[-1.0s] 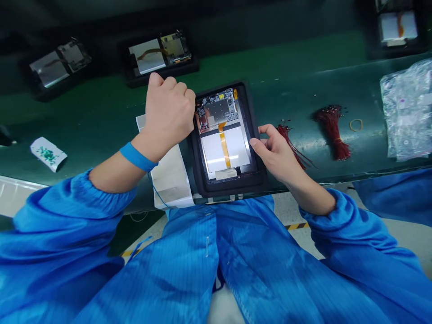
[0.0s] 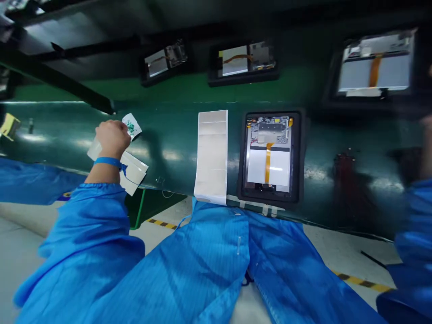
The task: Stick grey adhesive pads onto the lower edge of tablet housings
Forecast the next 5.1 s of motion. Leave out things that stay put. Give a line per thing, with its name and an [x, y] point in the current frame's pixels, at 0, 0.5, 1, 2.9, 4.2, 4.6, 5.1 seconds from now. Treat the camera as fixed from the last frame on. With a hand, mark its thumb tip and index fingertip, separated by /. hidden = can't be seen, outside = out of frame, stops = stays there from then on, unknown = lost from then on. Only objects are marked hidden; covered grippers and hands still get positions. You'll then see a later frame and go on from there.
open tablet in black tray: [385, 83] [431, 54] stops
white sheet of grey adhesive pads: [212, 157] [212, 157] [215, 151] [220, 149] stops
left hand: [140, 119]/[127, 129] [152, 143]/[148, 140] [193, 196]/[185, 182] unknown

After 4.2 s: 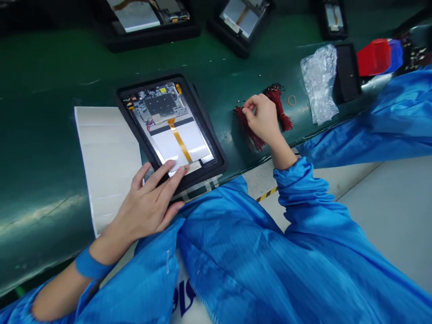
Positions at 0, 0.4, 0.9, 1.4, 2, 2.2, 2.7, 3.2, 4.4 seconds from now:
thin red and black wire: hidden hidden [228, 106] [224, 107] [211, 118] [208, 137] [216, 126] [216, 126] hidden
left hand: [179, 199]/[185, 169] [180, 174]/[189, 144] [213, 113]/[213, 101] [228, 108]/[215, 93] [216, 115]/[182, 82] [205, 135]/[170, 100] [191, 186]/[183, 160] [193, 183]/[200, 163] [132, 98]/[100, 62]
right hand: [244, 110]/[245, 112] [237, 100]/[238, 103] [226, 105]/[227, 111] [229, 99]/[219, 109] [213, 121]/[209, 122] [209, 135]/[212, 142] [204, 165]/[206, 168] [208, 163]/[210, 167] [202, 108]/[198, 107]

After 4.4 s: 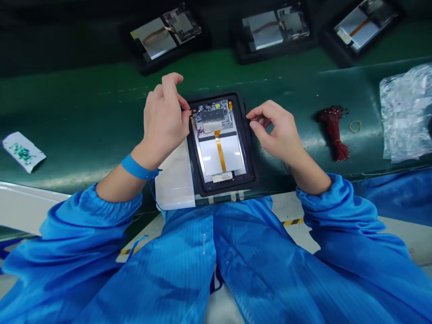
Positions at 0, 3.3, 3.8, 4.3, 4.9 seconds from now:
open tablet in black tray: [219, 144] [327, 15] stops
open tablet in black tray: [165, 35] [213, 88] [217, 147] [217, 147] hidden
open tablet in black tray: hidden outside [210, 8] [209, 14] [241, 109]
right hand: [249, 124]/[245, 123] [297, 59]/[283, 54] [255, 83]/[259, 97] outside [264, 36]/[249, 53]

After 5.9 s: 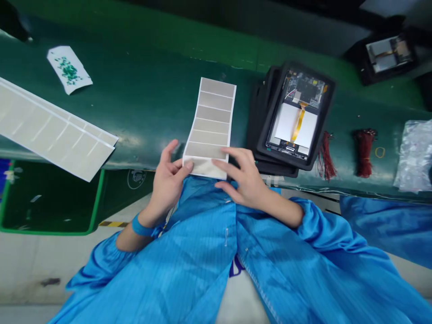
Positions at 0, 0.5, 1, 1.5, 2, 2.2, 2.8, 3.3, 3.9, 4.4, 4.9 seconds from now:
white sheet of grey adhesive pads: [211, 128] [204, 135] [204, 144] [201, 143] [204, 149] [208, 148] [207, 121] [211, 108] stops
grey adhesive pad: hidden hidden hidden hidden [212, 142] [216, 142] [309, 133] [283, 143] stops
left hand: [192, 163]/[179, 144] [197, 156]/[192, 148] [187, 142]/[187, 151] [187, 134]/[185, 151] [196, 133]/[189, 149] [200, 133]/[194, 149] [202, 141]/[192, 117] [256, 154]/[269, 121] [272, 157]/[285, 144] [275, 158]/[287, 142] [264, 156]/[288, 144]
right hand: [218, 180]/[214, 163] [220, 152]/[221, 149] [226, 141]/[217, 140] [228, 142]/[215, 130] [229, 145]/[219, 137] [233, 138]/[225, 141] [318, 128]/[317, 136] [291, 141]/[291, 145] [290, 143]/[291, 147] [292, 144]/[296, 145] [344, 143]/[338, 145]

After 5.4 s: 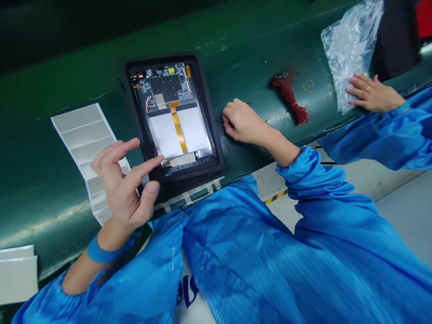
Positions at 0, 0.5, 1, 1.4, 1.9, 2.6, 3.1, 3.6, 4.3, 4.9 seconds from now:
thin red and black wire: hidden [219, 135] [184, 157] [200, 155] [200, 155] [198, 155] [198, 157] [197, 154] hidden hidden
left hand: [160, 184]/[165, 158] [203, 130]/[185, 101] [179, 149]/[144, 127] [174, 174]/[160, 156] [180, 175]/[176, 160] [180, 168]/[166, 147] [185, 173]/[181, 155] [189, 178]/[201, 163] [129, 71]/[120, 53] unknown
right hand: [228, 122]/[225, 125] [223, 134]/[227, 138] [168, 158]/[193, 156] [202, 154]/[205, 160] [207, 155]/[205, 160] [205, 155]/[206, 160] [203, 154]/[203, 159] [204, 150]/[200, 153] [223, 131]/[217, 122] [207, 124]/[212, 117]

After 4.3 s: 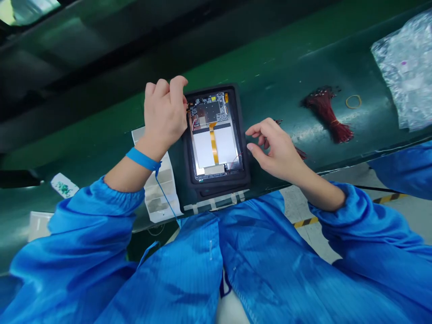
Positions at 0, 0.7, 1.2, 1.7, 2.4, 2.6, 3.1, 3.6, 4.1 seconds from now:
open tablet in black tray: [214, 137] [215, 134] [222, 102] [231, 60] [180, 102] stops
white sheet of grey adhesive pads: [159, 178] [159, 178] [136, 176] [143, 166] [127, 194] [114, 203] [107, 209] [118, 213] [126, 214]
grey adhesive pad: [215, 169] [212, 173] [213, 125] [214, 63] [165, 117] stops
right hand: [252, 147]/[248, 139] [238, 140]/[243, 134] unknown

